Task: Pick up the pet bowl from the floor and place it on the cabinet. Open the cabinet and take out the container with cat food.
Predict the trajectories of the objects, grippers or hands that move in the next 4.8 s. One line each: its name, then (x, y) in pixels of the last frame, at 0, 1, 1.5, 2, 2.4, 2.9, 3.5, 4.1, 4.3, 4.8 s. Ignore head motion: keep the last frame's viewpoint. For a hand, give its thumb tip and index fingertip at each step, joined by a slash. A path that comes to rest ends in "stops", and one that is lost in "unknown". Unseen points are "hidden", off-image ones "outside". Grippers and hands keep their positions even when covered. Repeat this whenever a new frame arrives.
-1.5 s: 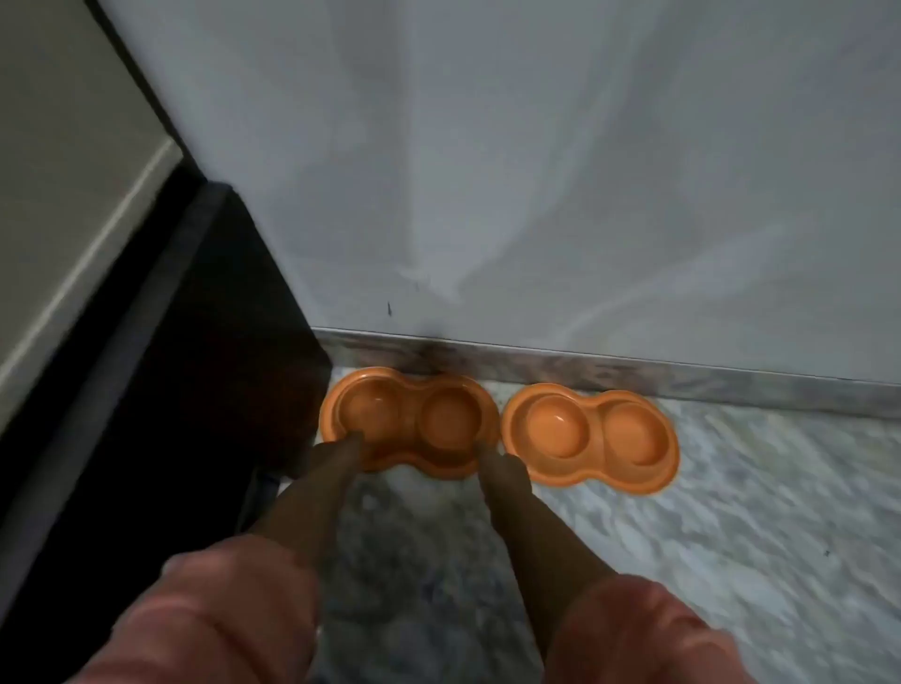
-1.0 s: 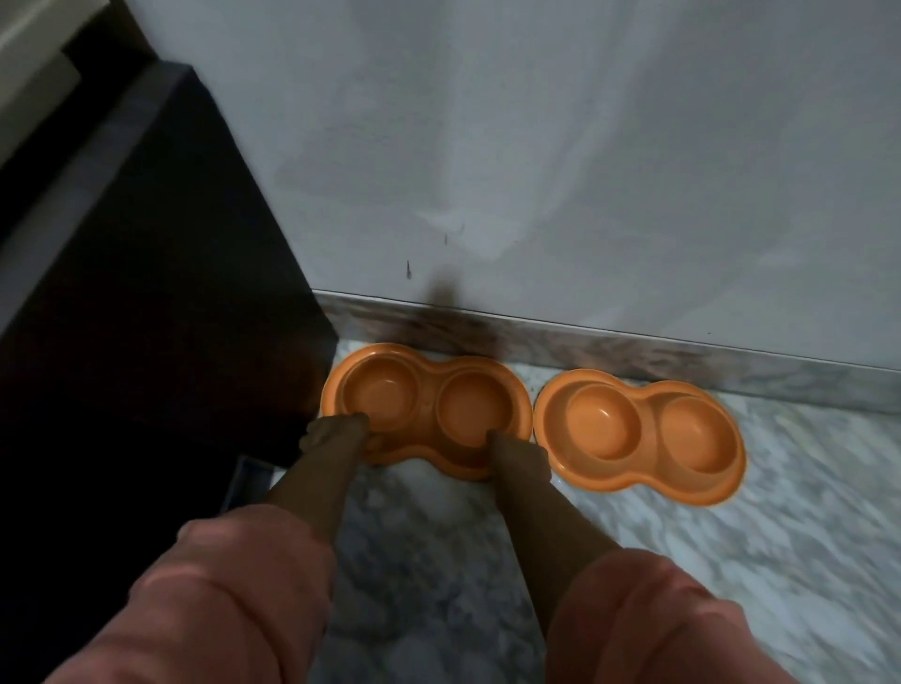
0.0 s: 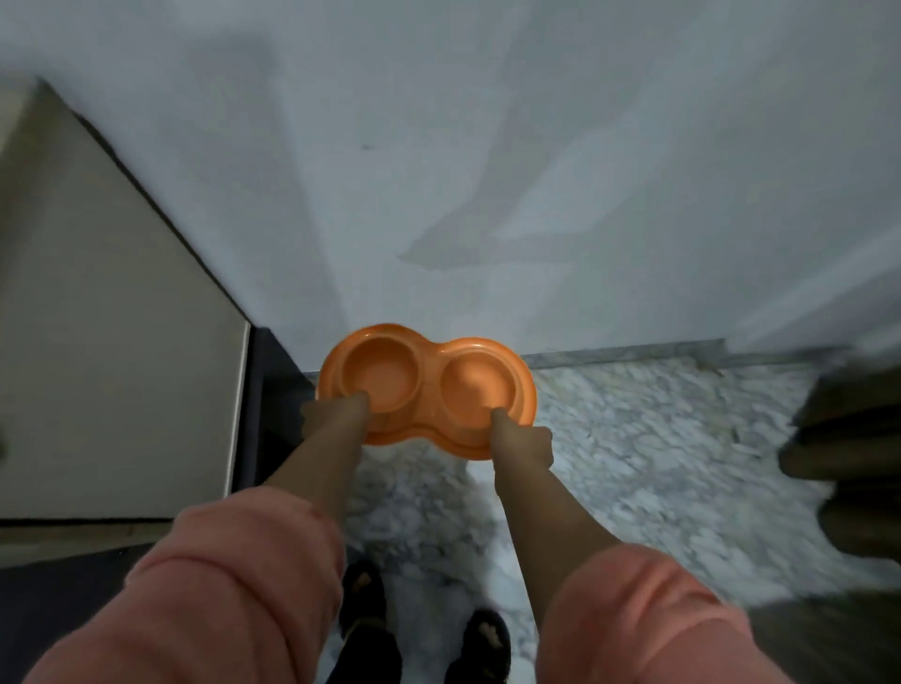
orange double pet bowl: (428, 389) hidden hidden hidden outside outside outside stops

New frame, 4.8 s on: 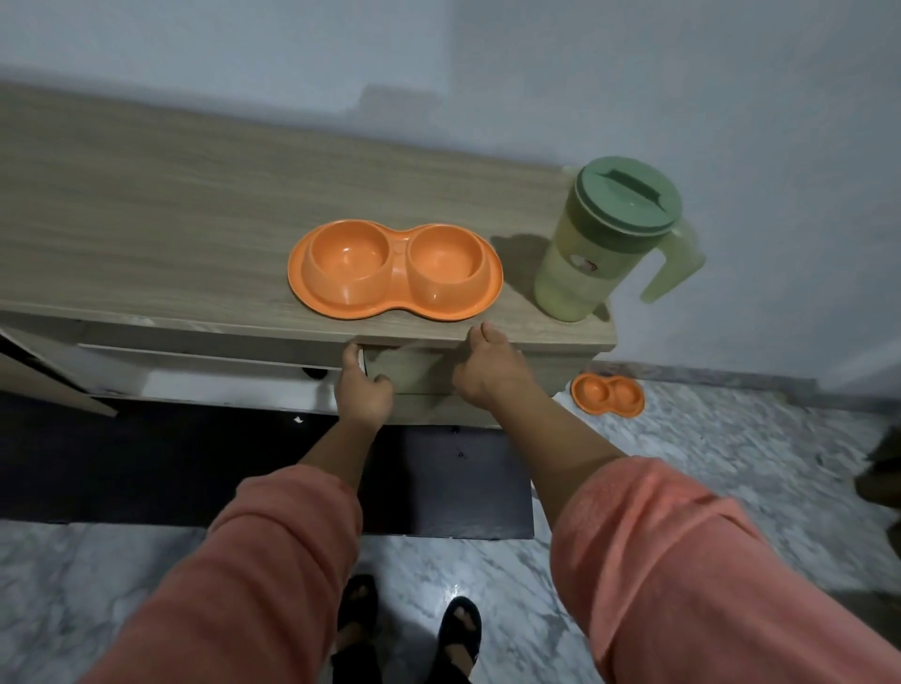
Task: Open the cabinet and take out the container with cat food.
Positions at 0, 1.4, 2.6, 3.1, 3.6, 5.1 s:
wooden cabinet door: (458, 386) (519, 462) (581, 466) stops
clear plastic cat food container: hidden (460, 361) (460, 361) (456, 369) (459, 373) (365, 288)
clear lid with blue label: hidden hidden (459, 358) (461, 362) (463, 366) (357, 256)
left hand: (376, 378)/(355, 344) (322, 379)/(303, 317) (383, 405)/(381, 370) (426, 358)/(410, 358) (425, 360)/(417, 361) (269, 291)/(291, 266)
right hand: (464, 363)/(479, 320) (540, 487)/(553, 449) (509, 454)/(546, 431) (507, 350)/(515, 340) (508, 367)/(505, 370) (457, 307)/(454, 305)

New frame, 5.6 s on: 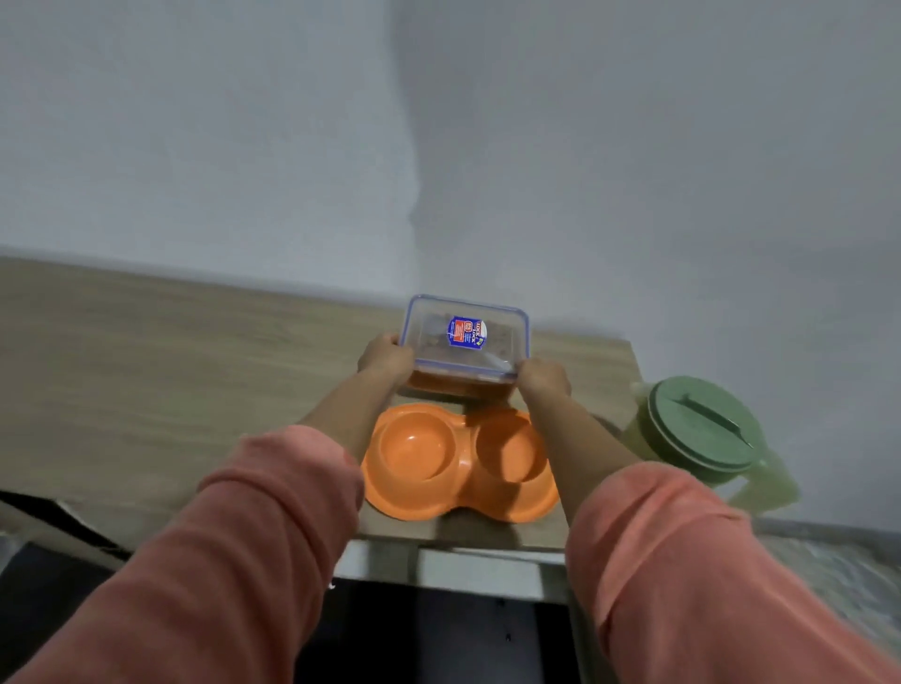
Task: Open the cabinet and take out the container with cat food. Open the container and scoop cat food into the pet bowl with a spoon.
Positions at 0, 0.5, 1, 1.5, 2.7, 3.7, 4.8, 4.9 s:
clear lid with blue label: (466, 334) (468, 340) (470, 350) (467, 345) (469, 321) (321, 422) (281, 433) (281, 433)
left hand: (409, 358)/(416, 351) (413, 344)/(416, 358) (413, 307)/(398, 332) (421, 290)/(412, 292) (458, 248)/(443, 257) (252, 428)/(257, 422) (417, 322)/(411, 343) (416, 322)/(410, 330)

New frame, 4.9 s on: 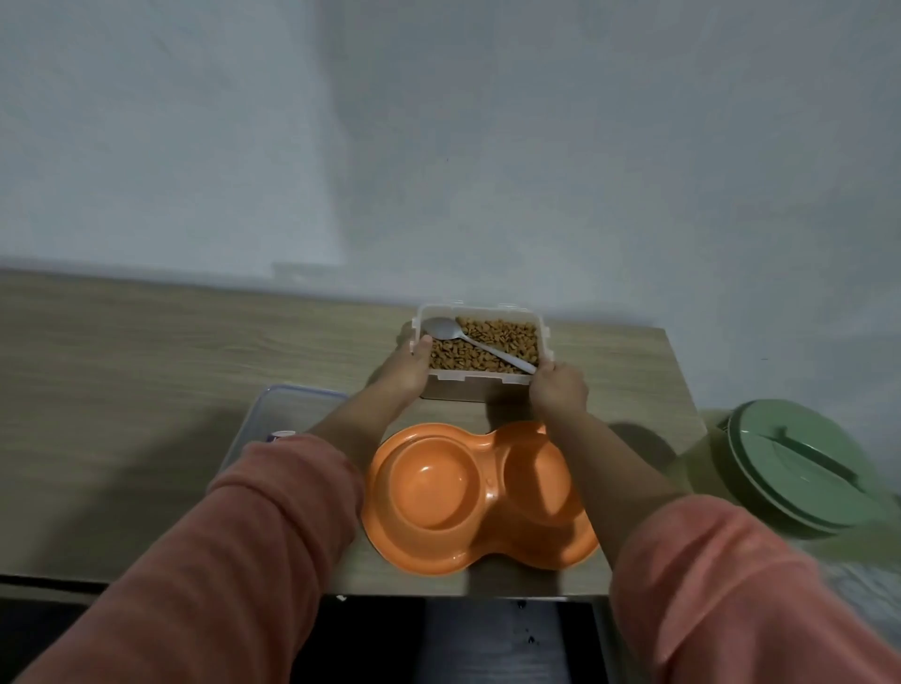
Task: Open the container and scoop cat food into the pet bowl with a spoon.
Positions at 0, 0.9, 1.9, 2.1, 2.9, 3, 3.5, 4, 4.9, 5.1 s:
clear plastic cat food container: (481, 353) (335, 471) (366, 504) (362, 497) (327, 467) (319, 467) (310, 485) (292, 478) (306, 480) (304, 484)
metal spoon: (476, 344) (339, 443) (322, 418) (352, 395) (448, 401) (451, 394) (420, 396) (481, 397) (444, 387) (416, 398)
left hand: (423, 328)/(415, 334) (228, 439)/(270, 423) (260, 480)/(284, 450) (248, 477)/(261, 438) (231, 484)/(210, 442) (215, 487)/(191, 452) (223, 524)/(177, 496) (228, 523)/(181, 506) (237, 517)/(182, 504) (233, 519)/(176, 495)
right hand: (552, 354)/(538, 374) (396, 434)/(409, 392) (339, 401)/(323, 396) (374, 350)/(345, 366) (499, 362)/(462, 391) (510, 361)/(468, 387) (496, 361)/(454, 389) (560, 369)/(521, 393) (490, 357)/(460, 372) (433, 364)/(416, 383)

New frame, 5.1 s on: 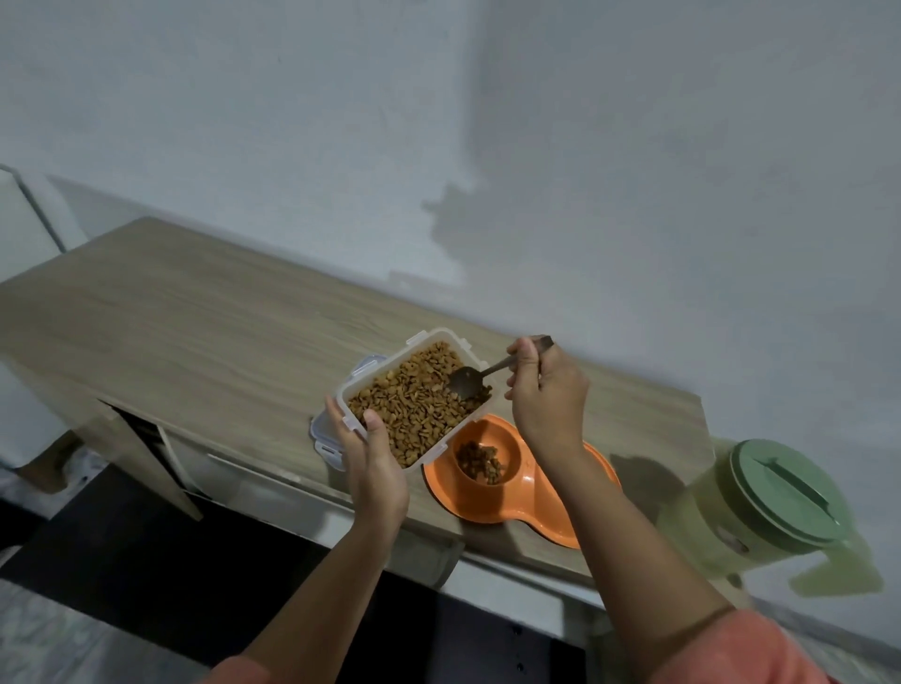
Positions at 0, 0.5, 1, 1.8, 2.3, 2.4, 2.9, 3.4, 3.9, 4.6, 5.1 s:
clear plastic cat food container: (414, 401) (414, 395) (408, 408) (400, 398) (409, 406) (410, 404) (400, 403) (399, 409) (387, 403) stops
metal spoon: (500, 365) (497, 385) (506, 388) (536, 420) (501, 383) (496, 388) (506, 391) (512, 389) (549, 426) (422, 384) (405, 402)
left hand: (367, 408)/(329, 388) (362, 397)/(330, 377) (358, 412)/(324, 396) (351, 410)/(322, 396) (357, 406)/(328, 388) (355, 404)/(328, 388) (344, 410)/(320, 392) (343, 415)/(317, 398) (336, 415)/(310, 397) (334, 405)/(310, 392) (328, 404)/(316, 393)
right hand: (526, 332)/(506, 349) (538, 361)/(510, 376) (559, 371)/(531, 379) (548, 406)/(538, 412) (521, 354)/(501, 370) (515, 358)/(493, 376) (546, 379)/(517, 388) (562, 381)/(533, 386) (579, 408)/(554, 419) (395, 406)/(389, 380) (403, 416)/(379, 382)

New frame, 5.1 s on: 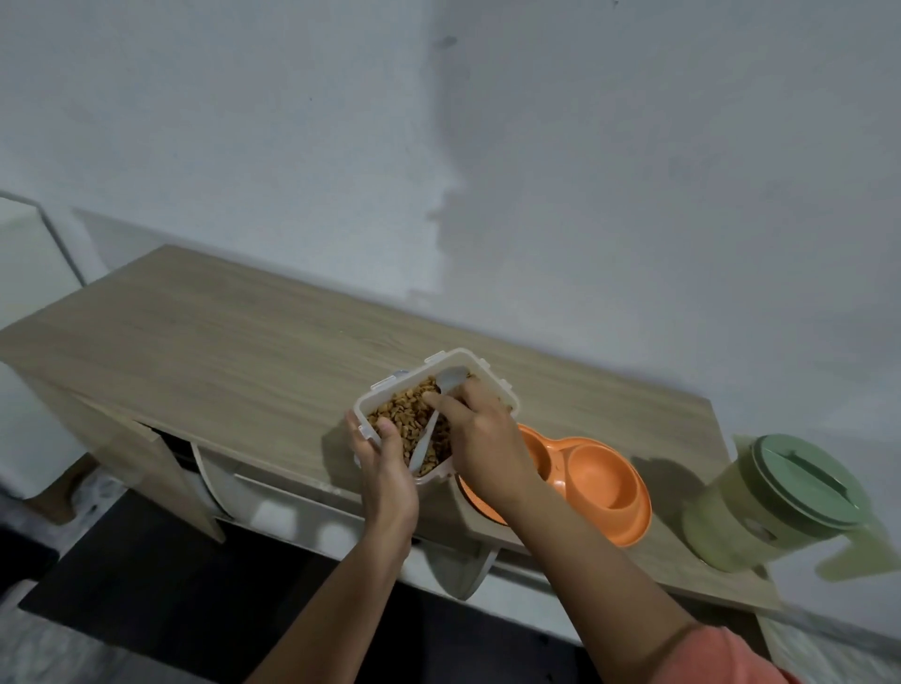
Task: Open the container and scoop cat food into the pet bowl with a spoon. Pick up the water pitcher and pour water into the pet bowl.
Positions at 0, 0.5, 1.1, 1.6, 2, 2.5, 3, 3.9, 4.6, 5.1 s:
clear plastic cat food container: (434, 416) (463, 415) (556, 371) stops
metal spoon: (434, 415) (557, 357) stops
green water pitcher: (777, 503) (777, 503) (777, 503) (777, 503) (777, 503) (777, 503) (777, 503) (769, 508) (735, 518) (736, 516)
left hand: (382, 415)/(365, 406) (411, 398)/(411, 390) (519, 353)/(514, 343) (514, 346)/(508, 337) (521, 341)/(512, 340) (512, 338)/(501, 345) (551, 425)/(540, 404) (581, 563)/(557, 523) (566, 574)/(553, 520) (565, 574)/(554, 519)
right hand: (450, 424)/(426, 393) (536, 391)/(519, 413) (617, 384)/(594, 397) (608, 381)/(594, 390) (604, 374)/(592, 387) (640, 365)/(631, 374) (709, 389)/(709, 381) (841, 548)/(843, 535) (804, 516)/(796, 500) (787, 495)/(774, 486)

